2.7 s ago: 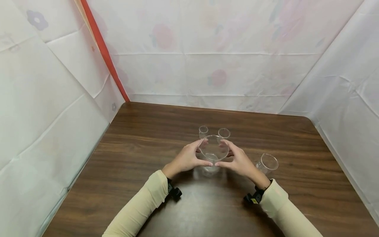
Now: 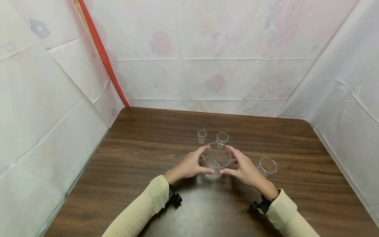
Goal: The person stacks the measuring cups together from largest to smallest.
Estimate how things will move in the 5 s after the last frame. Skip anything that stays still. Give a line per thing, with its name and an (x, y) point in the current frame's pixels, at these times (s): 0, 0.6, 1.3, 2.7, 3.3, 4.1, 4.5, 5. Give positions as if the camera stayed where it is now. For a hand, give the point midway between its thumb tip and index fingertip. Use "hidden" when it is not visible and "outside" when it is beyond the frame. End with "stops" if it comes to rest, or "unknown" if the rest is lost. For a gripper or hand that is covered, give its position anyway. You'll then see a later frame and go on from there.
right hand: (218, 159) (221, 155) (228, 154) (248, 153) (257, 159) (258, 163) stops

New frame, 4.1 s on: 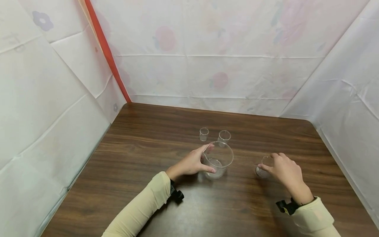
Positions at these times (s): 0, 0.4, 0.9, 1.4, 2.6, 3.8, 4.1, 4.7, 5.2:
medium glass beaker: (266, 167) (266, 167) (266, 167) (266, 167) (263, 160) (260, 152) (259, 150) (257, 148) (256, 147)
right hand: (260, 163) (260, 163) (261, 164) (260, 164) (257, 157) (255, 148) (253, 147) (251, 144) (250, 143)

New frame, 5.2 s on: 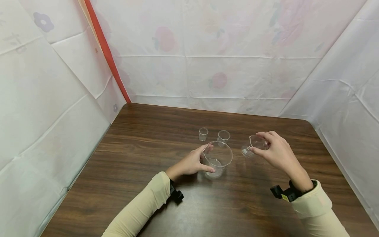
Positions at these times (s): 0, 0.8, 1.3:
medium glass beaker: (255, 146) (251, 144) (247, 141)
right hand: (249, 142) (245, 140) (240, 137)

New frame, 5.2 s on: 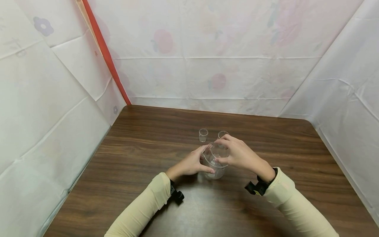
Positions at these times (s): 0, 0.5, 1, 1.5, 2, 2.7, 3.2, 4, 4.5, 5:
medium glass beaker: (219, 156) (218, 157) (217, 159) (216, 161) (215, 163) stops
right hand: (210, 153) (209, 154) (208, 155) (207, 156) (206, 159) (206, 162) (206, 162) (203, 159) (204, 154) (207, 150)

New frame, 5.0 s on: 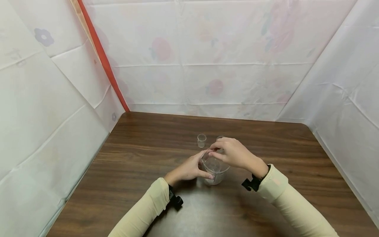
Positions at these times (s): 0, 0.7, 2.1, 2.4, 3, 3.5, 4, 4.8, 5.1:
right hand: (205, 154) (209, 147) (212, 140) (212, 141) (213, 141) stops

